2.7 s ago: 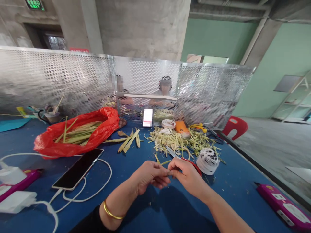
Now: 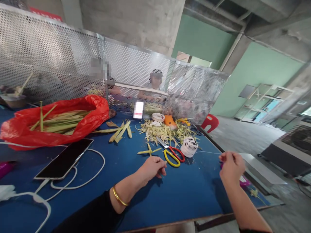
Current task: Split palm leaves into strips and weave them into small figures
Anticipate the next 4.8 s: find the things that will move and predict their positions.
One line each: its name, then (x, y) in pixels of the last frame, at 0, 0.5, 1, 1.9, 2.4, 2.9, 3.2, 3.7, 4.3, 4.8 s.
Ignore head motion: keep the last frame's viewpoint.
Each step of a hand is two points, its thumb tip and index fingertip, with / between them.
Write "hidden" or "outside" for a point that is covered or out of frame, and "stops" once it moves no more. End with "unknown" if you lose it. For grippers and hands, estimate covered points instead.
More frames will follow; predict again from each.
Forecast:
scissors with red and yellow handles: (171, 153) (171, 153) (170, 152) (202, 180) (192, 165) (185, 165) (194, 169) stops
piece of thin white string: (210, 153) (170, 178) (152, 166) (153, 165) (155, 163) (150, 171) (152, 172) (153, 171) (144, 159) (143, 146)
left hand: (170, 161)/(165, 168) (174, 165)/(173, 169) (158, 150)/(159, 153) (159, 152)/(159, 155) (160, 153)/(160, 157) (160, 149)/(160, 153) (165, 156)/(161, 161) (165, 159)/(161, 167) (147, 147)/(149, 146) (144, 146)/(145, 145)
right hand: (229, 149)/(225, 152) (166, 200)/(162, 206) (177, 157)/(176, 150) (200, 180)/(195, 177) (188, 159)/(188, 166) (186, 165)/(186, 159) (171, 155)/(168, 149) (161, 160)/(159, 162) (168, 147)/(168, 149) (167, 147)/(167, 149)

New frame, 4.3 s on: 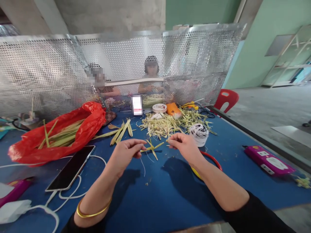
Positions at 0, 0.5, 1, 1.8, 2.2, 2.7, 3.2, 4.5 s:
piece of thin white string: (143, 159) (143, 145) (136, 147) (135, 150) (173, 177) (167, 176) stops
cross-shaped woven palm leaf figure: (152, 148) (152, 148) (152, 148) (152, 148) (152, 148) (153, 148) (160, 151) (162, 152)
left hand: (143, 146)/(146, 143) (143, 144)/(144, 143) (129, 144)/(131, 129) (135, 144)/(134, 147) (172, 170)/(177, 163) (153, 150)/(152, 145) (161, 150)/(161, 152) (163, 156)/(165, 154)
right hand: (168, 141)/(169, 143) (169, 140)/(169, 143) (168, 141)/(170, 144) (169, 141)/(170, 143) (169, 141)/(170, 143) (168, 141)/(170, 144) (163, 148)/(163, 150) (165, 148)/(166, 150)

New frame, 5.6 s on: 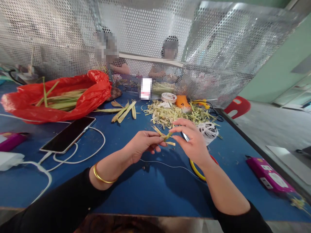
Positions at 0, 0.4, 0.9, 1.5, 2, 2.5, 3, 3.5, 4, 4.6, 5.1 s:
left hand: (165, 139)/(166, 141) (167, 143)/(166, 147) (167, 147)/(170, 149) (171, 140)/(171, 142) (170, 139)/(171, 135) (170, 139)/(167, 138) (169, 140)/(165, 138) (169, 140)/(169, 143) stops
right hand: (174, 136)/(170, 133) (167, 141)/(166, 143) (167, 142)/(169, 142) (169, 136)/(174, 133) (169, 137)/(173, 135) (170, 136)/(172, 136) (168, 137)/(170, 136) (169, 138)/(172, 137) (168, 138)/(167, 138) (169, 137)/(168, 142) (171, 139)/(168, 142)

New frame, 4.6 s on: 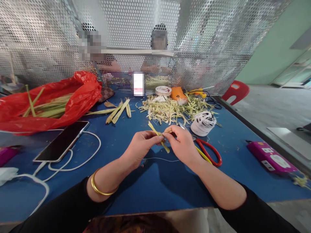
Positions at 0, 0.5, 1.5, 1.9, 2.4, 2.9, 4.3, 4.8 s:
piece of thin white string: (165, 160) (165, 160) (155, 146) (169, 144) (161, 138) (159, 143) (155, 136) (157, 135)
cross-shaped woven palm leaf figure: (160, 137) (159, 137) (144, 130) (154, 142) (150, 134) (157, 143) (153, 130) (154, 133)
left hand: (164, 137)/(164, 139) (163, 137)/(164, 139) (148, 127)/(150, 130) (158, 139)/(161, 141) (154, 131)/(154, 135) (161, 144)/(162, 147) (156, 133)/(158, 133) (156, 136)/(155, 136)
right hand: (165, 133)/(165, 137) (167, 134)/(165, 138) (159, 143)/(161, 146) (162, 135)/(165, 139) (164, 138)/(166, 142) (163, 138)/(162, 142) (162, 143)/(163, 151) (165, 139)/(164, 146)

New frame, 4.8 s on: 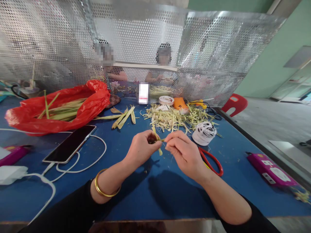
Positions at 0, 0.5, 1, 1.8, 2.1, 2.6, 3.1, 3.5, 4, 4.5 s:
piece of thin white string: (163, 141) (171, 146) (159, 145) (168, 150) (171, 146) (160, 143) (166, 145) (171, 146) hidden hidden
cross-shaped woven palm leaf figure: (158, 140) (164, 141) (155, 136) (166, 152) (167, 147) (156, 136) (157, 138) (170, 154) (157, 136) (158, 140)
left hand: (160, 143)/(159, 143) (167, 146)/(166, 142) (159, 137)/(159, 136) (166, 156)/(166, 157) (171, 151)/(168, 146) (159, 138)/(157, 137) (161, 145)/(160, 144) (171, 158)/(171, 155) (161, 139)/(161, 137) (163, 144)/(163, 144)
right hand: (170, 146)/(168, 152) (171, 140)/(174, 145) (165, 151)/(165, 158) (174, 140)/(175, 148) (173, 136)/(176, 141) (163, 153)/(162, 158) (166, 151)/(165, 158) (169, 139)/(172, 145) (166, 148)/(162, 152) (165, 147)/(162, 152)

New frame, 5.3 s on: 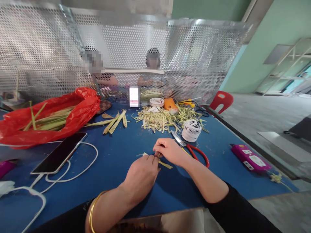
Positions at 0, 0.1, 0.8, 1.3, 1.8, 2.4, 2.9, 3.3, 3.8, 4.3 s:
piece of thin white string: (156, 155) (156, 156) (149, 155) (149, 155) (152, 158) (154, 159) (153, 156) (153, 154) (153, 152) (148, 153)
cross-shaped woven palm leaf figure: (159, 161) (160, 162) (152, 164) (148, 166) (149, 167) (152, 168) (152, 165) (152, 164) (150, 161) (146, 162)
left hand: (157, 166)/(157, 165) (156, 166)/(158, 165) (148, 151)/(142, 158) (150, 141)/(147, 153) (153, 155)/(153, 155) (155, 155)/(152, 158) (154, 153)/(151, 155) (154, 149)/(150, 153) (152, 154)/(151, 154) (143, 152)/(147, 152)
right hand: (155, 148)/(155, 153) (154, 149)/(155, 154) (152, 152)/(153, 156) (152, 153)/(153, 157) (152, 152)/(155, 157) (154, 155)/(153, 157) (154, 154)/(152, 155) (157, 151)/(156, 155) (157, 148)/(153, 146) (153, 154)/(148, 152)

